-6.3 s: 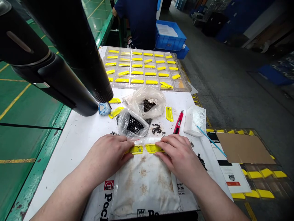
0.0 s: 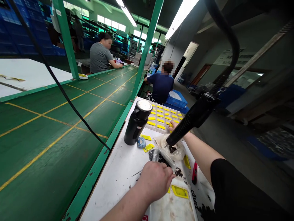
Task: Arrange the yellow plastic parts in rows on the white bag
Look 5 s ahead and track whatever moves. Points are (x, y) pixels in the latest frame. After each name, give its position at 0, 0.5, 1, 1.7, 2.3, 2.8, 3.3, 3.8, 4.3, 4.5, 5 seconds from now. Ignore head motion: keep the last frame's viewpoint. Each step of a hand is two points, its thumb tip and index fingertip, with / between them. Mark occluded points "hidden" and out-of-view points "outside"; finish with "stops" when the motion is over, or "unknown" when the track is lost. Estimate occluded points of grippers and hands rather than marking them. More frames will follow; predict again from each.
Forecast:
yellow plastic part: hidden hidden hidden (166, 207) (174, 203) (176, 199) (167, 203) stops
yellow plastic part: hidden hidden (184, 134) (195, 168) (209, 212) (205, 209) (192, 220) (199, 219) (193, 215) (192, 214) (192, 211)
left hand: (173, 175)/(168, 177) (173, 176)/(167, 178) (166, 166)/(162, 169) (171, 171)/(167, 171) (176, 181)/(174, 182) (175, 189)/(170, 191) (163, 205)/(162, 202) (162, 204)/(162, 201) stops

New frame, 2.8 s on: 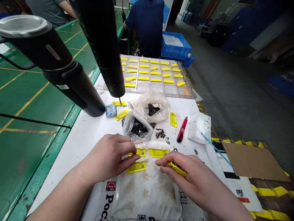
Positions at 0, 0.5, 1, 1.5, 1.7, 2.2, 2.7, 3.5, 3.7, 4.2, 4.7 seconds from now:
yellow plastic part: hidden hidden (159, 173) (159, 171) (159, 171) (158, 168) stops
yellow plastic part: (177, 169) (162, 179) (174, 175) (170, 171) (169, 170) (168, 168) (167, 168) (167, 168) (167, 167) (167, 167) (172, 170)
left hand: (139, 156)/(134, 159) (134, 169)/(133, 167) (132, 168)/(132, 166) (133, 167)/(135, 165) (133, 166)/(135, 165) (132, 167)/(132, 167) (132, 167)/(133, 167) (133, 166)/(134, 165) (132, 166)/(134, 165) (132, 166)/(134, 165) (137, 171)/(138, 166)
right hand: (163, 167)/(159, 167) (160, 173)/(151, 173) (174, 172)/(164, 170) (174, 170)/(168, 172) (172, 169)/(168, 171) (172, 165)/(166, 168) (171, 168)/(164, 167) (173, 167)/(163, 166) (174, 167)/(164, 167) (173, 167)/(164, 166) (165, 173)/(160, 164)

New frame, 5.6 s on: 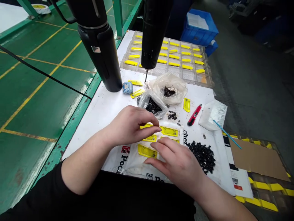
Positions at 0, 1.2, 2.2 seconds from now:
yellow plastic part: hidden (200, 166) (171, 157)
left hand: (160, 129)/(157, 128) (145, 155)/(145, 146) (144, 153)/(143, 145)
right hand: (149, 159)/(152, 146) (184, 155)/(188, 147) (178, 164)/(179, 156)

